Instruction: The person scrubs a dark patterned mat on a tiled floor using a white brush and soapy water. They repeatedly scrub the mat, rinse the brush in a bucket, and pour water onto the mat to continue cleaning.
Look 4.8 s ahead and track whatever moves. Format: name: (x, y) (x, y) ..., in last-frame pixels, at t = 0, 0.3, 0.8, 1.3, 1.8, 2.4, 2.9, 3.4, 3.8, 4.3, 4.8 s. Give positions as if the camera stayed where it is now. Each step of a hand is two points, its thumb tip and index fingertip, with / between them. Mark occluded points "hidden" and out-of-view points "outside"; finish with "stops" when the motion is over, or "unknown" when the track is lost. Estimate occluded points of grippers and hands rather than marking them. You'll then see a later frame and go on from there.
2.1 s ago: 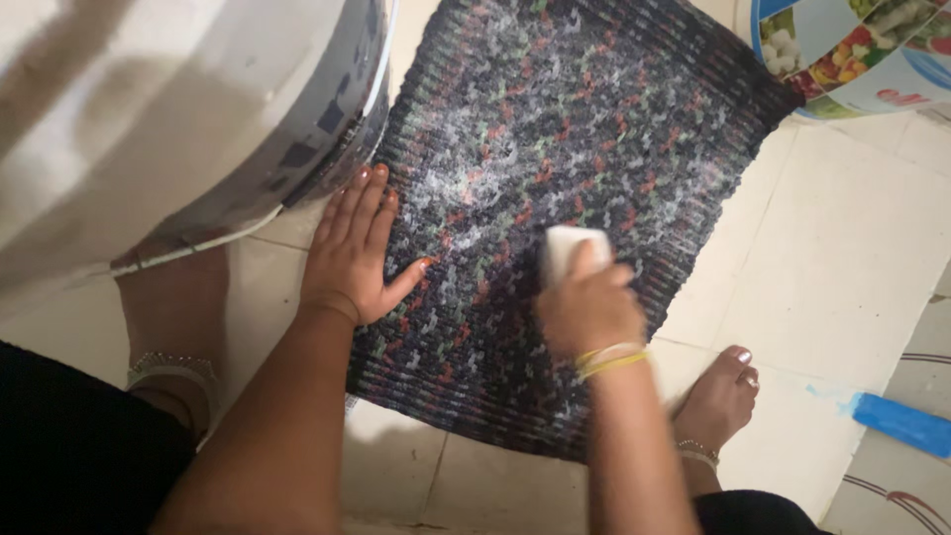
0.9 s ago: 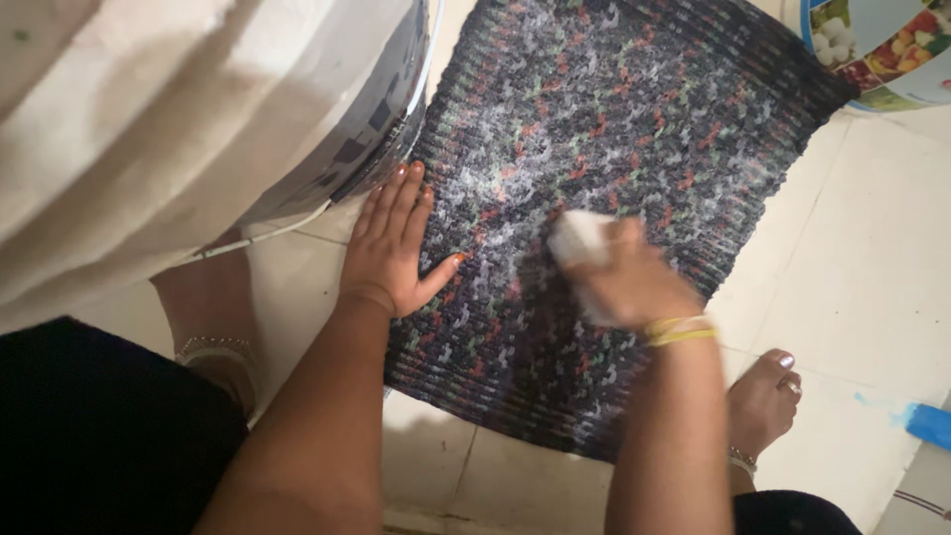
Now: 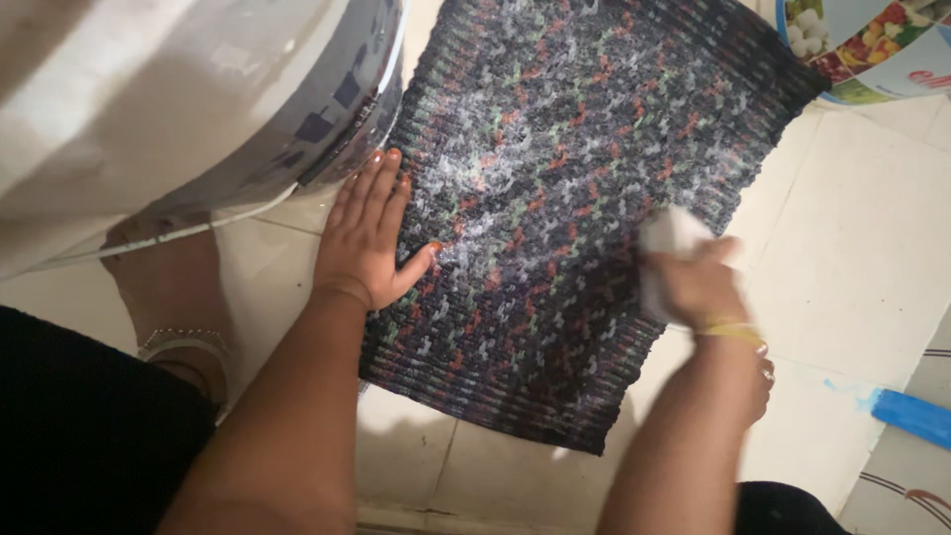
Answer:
white scrub brush: (678, 263) (644, 229) (645, 205) (548, 167) (684, 156) (474, 80) (747, 140) (501, 28) (774, 179) (465, 87) (751, 181)
right hand: (649, 251)/(720, 246) (611, 240)/(685, 223) (616, 222)/(676, 176) (520, 205)/(588, 141) (640, 181)/(706, 149) (469, 127)/(499, 54) (707, 148)/(767, 147) (494, 83)/(536, 21) (730, 179)/(785, 184) (454, 136)/(496, 85) (704, 190)/(761, 193)

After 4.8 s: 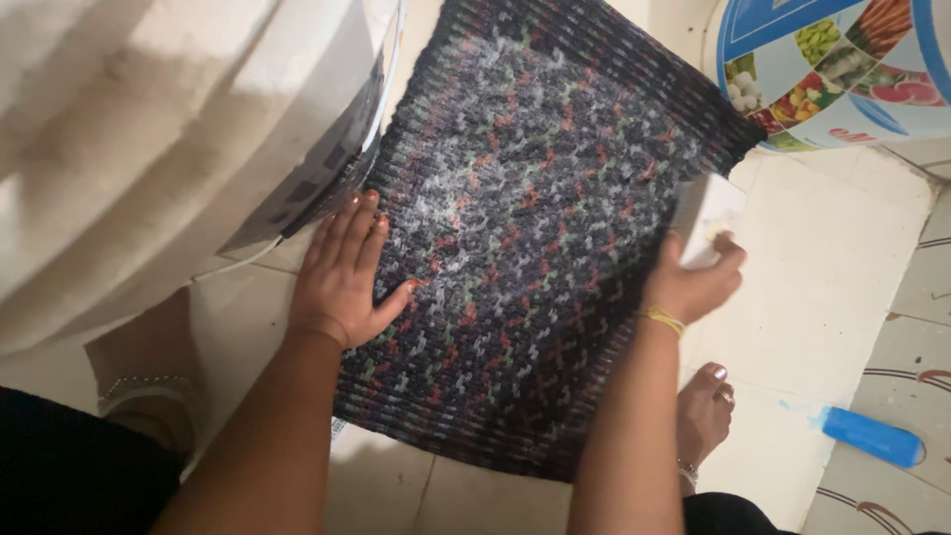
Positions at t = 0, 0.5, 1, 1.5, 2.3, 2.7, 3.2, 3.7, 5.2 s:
white scrub brush: (709, 223) (498, 158) (708, 239) (519, 202) (624, 212) (549, 214) (681, 232) (503, 212) (563, 246)
right hand: (667, 229)/(718, 234) (475, 199)/(525, 168) (673, 248)/(740, 245) (486, 243)/(549, 179) (580, 225)/(668, 200) (513, 237)/(577, 185) (642, 230)/(712, 221) (483, 234)/(541, 188) (534, 262)/(592, 218)

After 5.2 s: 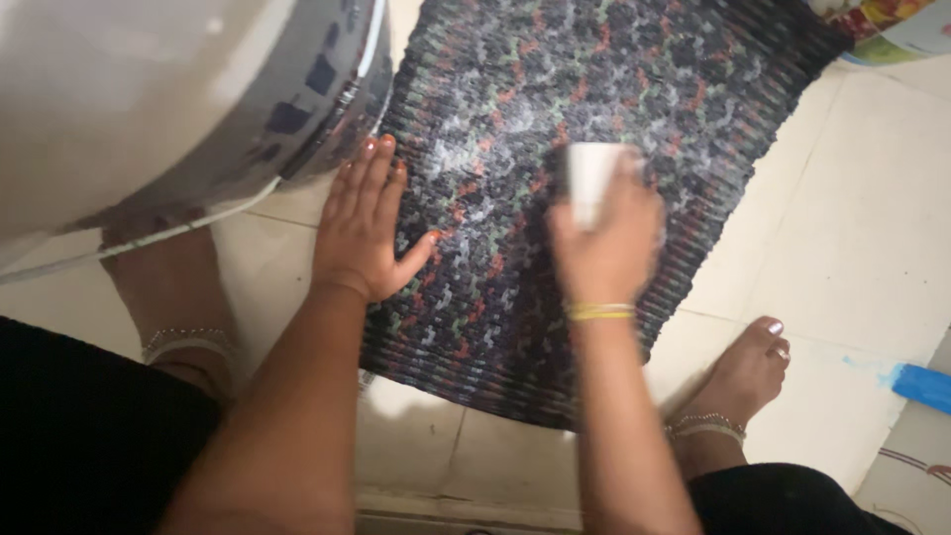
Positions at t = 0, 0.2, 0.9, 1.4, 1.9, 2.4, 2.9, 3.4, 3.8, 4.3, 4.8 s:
white scrub brush: (597, 190) (450, 209) (598, 199) (632, 204) (576, 209) (652, 223) (482, 258) (725, 254) (505, 223) (770, 207) (484, 189)
right hand: (565, 209)/(629, 157) (442, 240)/(477, 163) (568, 215)/(628, 162) (603, 229)/(662, 168) (550, 235)/(607, 180) (614, 246)/(670, 196) (464, 293)/(503, 214) (691, 239)/(754, 226) (493, 254)/(541, 192) (739, 190)/(807, 178) (472, 221)/(519, 145)

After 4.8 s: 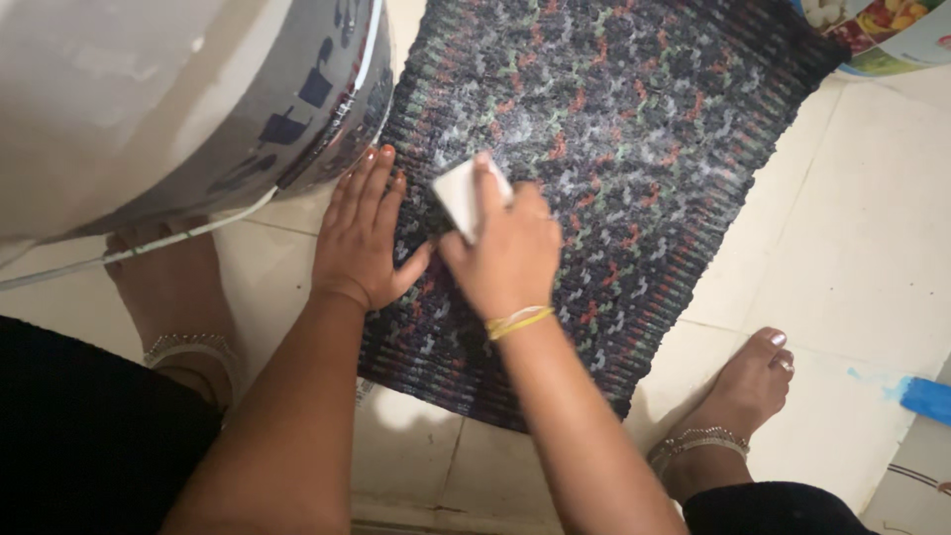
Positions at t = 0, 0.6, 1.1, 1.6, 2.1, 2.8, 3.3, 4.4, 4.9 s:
white scrub brush: (478, 202) (672, 150) (611, 156) (596, 135) (622, 134) (480, 113) (673, 109) (753, 91) (492, 18)
right hand: (467, 234)/(512, 158) (632, 160)/(708, 122) (579, 185)/(643, 125) (562, 158)/(638, 100) (588, 157)/(651, 101) (462, 154)/(519, 72) (631, 153)/(693, 106) (717, 111)/(785, 85) (479, 64)/outside

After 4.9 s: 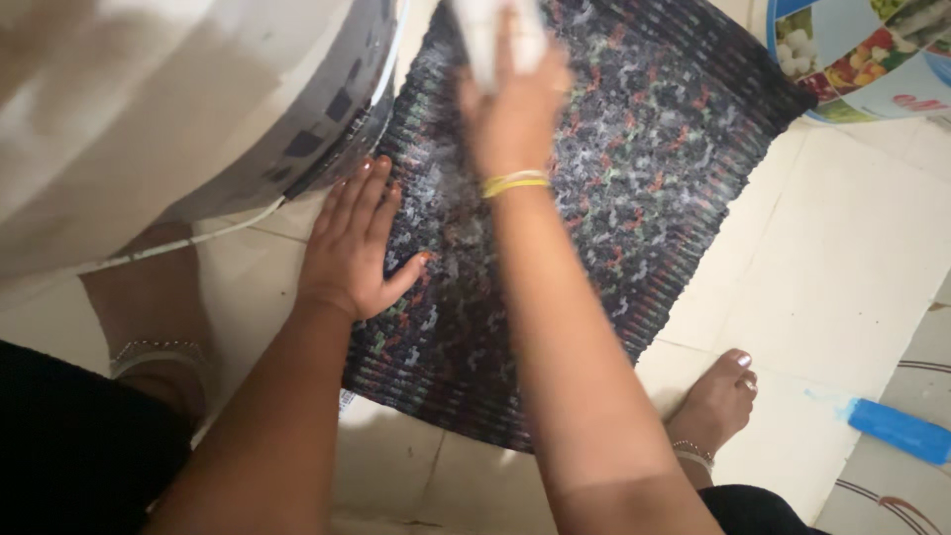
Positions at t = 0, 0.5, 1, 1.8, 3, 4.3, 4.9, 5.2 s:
white scrub brush: (501, 33) (755, 173) (545, 73) (704, 168) (552, 179) (459, 231) (656, 235) (435, 268)
right hand: (483, 77)/(530, 11) (718, 181)/(784, 175) (509, 119)/(573, 66) (660, 184)/(733, 167) (514, 223)/(575, 173) (437, 273)/(480, 222) (614, 251)/(673, 238) (422, 305)/(457, 253)

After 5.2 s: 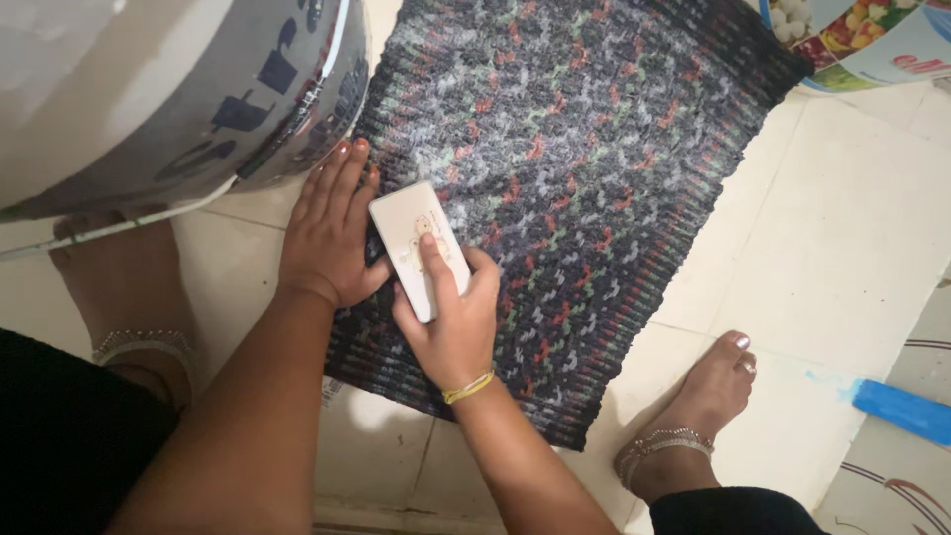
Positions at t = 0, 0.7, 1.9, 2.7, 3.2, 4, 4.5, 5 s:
white scrub brush: (421, 251) (643, 232) (451, 275) (520, 217) (691, 208) (543, 189) (670, 167) (572, 159)
right hand: (410, 291)/(441, 233) (601, 254)/(656, 240) (438, 311)/(473, 259) (493, 255)/(541, 222) (659, 224)/(705, 214) (519, 227)/(564, 189) (632, 189)/(686, 175) (540, 197)/(590, 161)

